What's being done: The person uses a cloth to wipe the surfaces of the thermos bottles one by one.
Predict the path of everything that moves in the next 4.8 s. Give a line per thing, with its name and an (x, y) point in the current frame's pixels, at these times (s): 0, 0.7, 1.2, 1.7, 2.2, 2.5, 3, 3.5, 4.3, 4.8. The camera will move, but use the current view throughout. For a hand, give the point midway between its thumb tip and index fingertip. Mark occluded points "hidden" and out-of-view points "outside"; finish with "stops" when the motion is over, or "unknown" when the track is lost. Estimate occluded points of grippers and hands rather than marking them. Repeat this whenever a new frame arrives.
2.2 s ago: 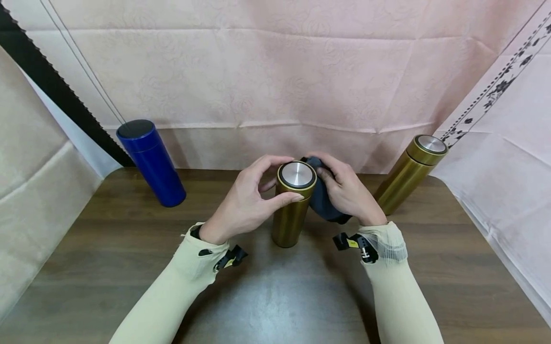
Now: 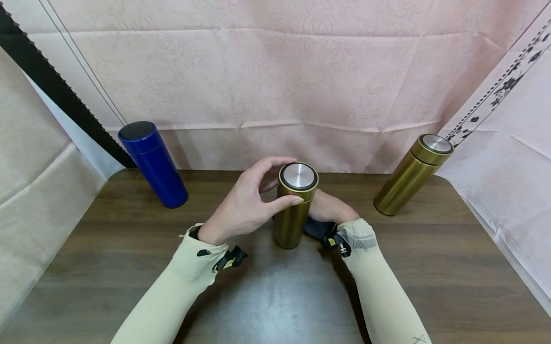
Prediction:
gold thermos bottle: (293, 209) (292, 210) (292, 210) (292, 210) (292, 209) (292, 208) (286, 192) (269, 171) (239, 144) (245, 146)
dark gray cloth: (318, 228) (324, 222) (335, 220) (341, 223) (342, 222) (341, 222) (342, 220) (345, 216) (329, 218) (332, 216)
left hand: (296, 180) (296, 180) (297, 183) (298, 202) (295, 208) (295, 206) (288, 191) (270, 171) (235, 147) (238, 150)
right hand: (285, 199) (299, 187) (313, 198) (319, 203) (321, 201) (321, 200) (322, 193) (328, 188) (314, 198) (320, 187)

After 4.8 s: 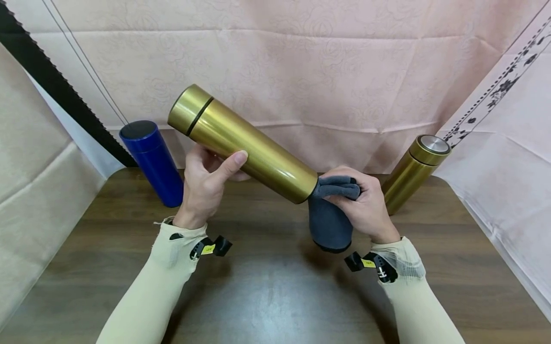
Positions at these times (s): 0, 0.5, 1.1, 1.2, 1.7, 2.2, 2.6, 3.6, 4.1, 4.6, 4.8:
dark gray cloth: (331, 215) (328, 212) (320, 219) (320, 220) (321, 223) (331, 219) (333, 213) (321, 218) (321, 223) (327, 221) (330, 221)
right hand: (319, 187) (318, 178) (309, 184) (308, 187) (306, 195) (316, 190) (320, 179) (308, 189) (306, 195) (309, 196) (314, 193)

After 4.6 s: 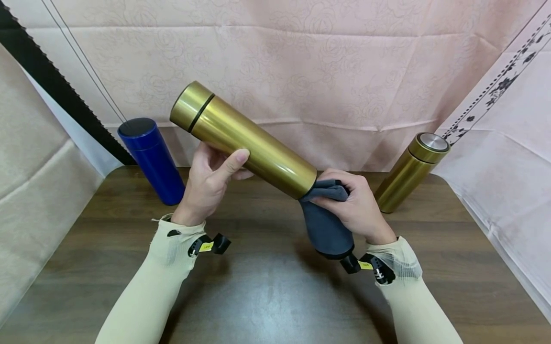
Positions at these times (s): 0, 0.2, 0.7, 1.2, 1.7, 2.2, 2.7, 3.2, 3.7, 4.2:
dark gray cloth: (326, 219) (330, 219) (334, 213) (329, 211) (324, 216) (322, 220) (327, 220) (335, 218) (337, 213) (331, 213)
right hand: (308, 194) (313, 191) (319, 181) (316, 179) (310, 183) (308, 190) (310, 196) (318, 190) (322, 181) (316, 181)

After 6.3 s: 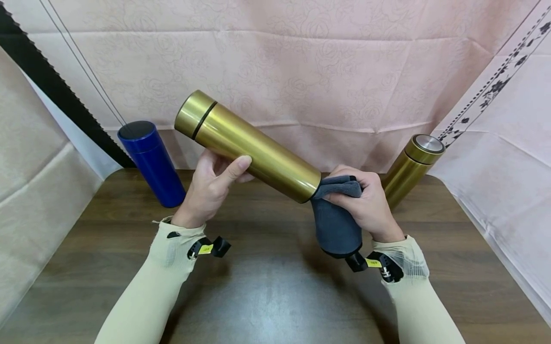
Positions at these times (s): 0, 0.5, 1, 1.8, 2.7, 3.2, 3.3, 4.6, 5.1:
gold thermos bottle: (251, 149) (250, 149) (253, 151) (251, 148) (250, 149) (233, 144) (225, 144) (122, 165) (121, 183)
dark gray cloth: (337, 217) (335, 212) (330, 213) (323, 221) (325, 222) (339, 212) (343, 210) (353, 206) (353, 207)
left hand: (244, 150) (244, 151) (245, 153) (244, 150) (246, 150) (235, 146) (228, 146) (142, 170) (133, 185)
right hand: (322, 189) (322, 180) (316, 181) (309, 194) (308, 201) (322, 181) (327, 178) (340, 175) (340, 174)

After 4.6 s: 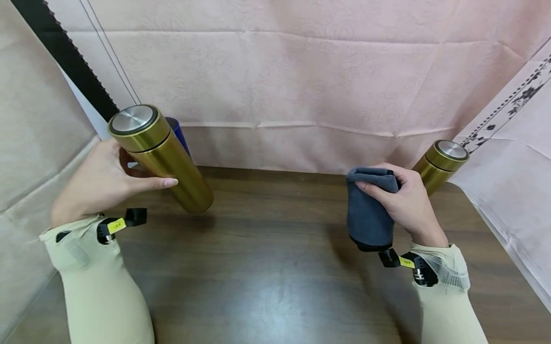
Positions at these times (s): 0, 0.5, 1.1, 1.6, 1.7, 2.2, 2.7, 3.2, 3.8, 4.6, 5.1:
gold thermos bottle: (165, 161) (158, 177) (155, 181) (154, 185) (154, 185) (152, 185) (157, 185) stops
dark gray cloth: (370, 209) (371, 210) (372, 209) (372, 210) (372, 210) (372, 210) (377, 207) (388, 200) (424, 193) (464, 193) (469, 195)
left hand: (167, 165) (157, 179) (151, 183) (151, 184) (151, 185) (150, 186) (137, 165) (105, 125) (229, 138) (386, 161) (429, 157)
right hand: (358, 178) (359, 177) (360, 177) (360, 177) (360, 178) (360, 178) (365, 175) (385, 164) (427, 154) (491, 150) (498, 153)

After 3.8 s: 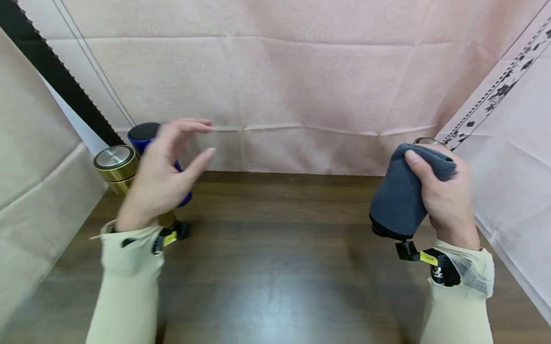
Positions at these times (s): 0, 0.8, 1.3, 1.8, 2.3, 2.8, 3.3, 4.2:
gold thermos bottle: (425, 141) (425, 141) (425, 141) (414, 177) (411, 180) (368, 201) (334, 216) (307, 221)
dark gray cloth: (404, 190) (443, 189) (448, 190) (449, 188) (448, 190) (446, 190) (434, 191) (384, 188)
left hand: (211, 141) (369, 159) (410, 155) (422, 156) (416, 158) (372, 180) (330, 193) (306, 204)
right hand: (406, 152) (465, 146) (473, 149) (478, 147) (476, 145) (469, 147) (445, 151) (386, 153)

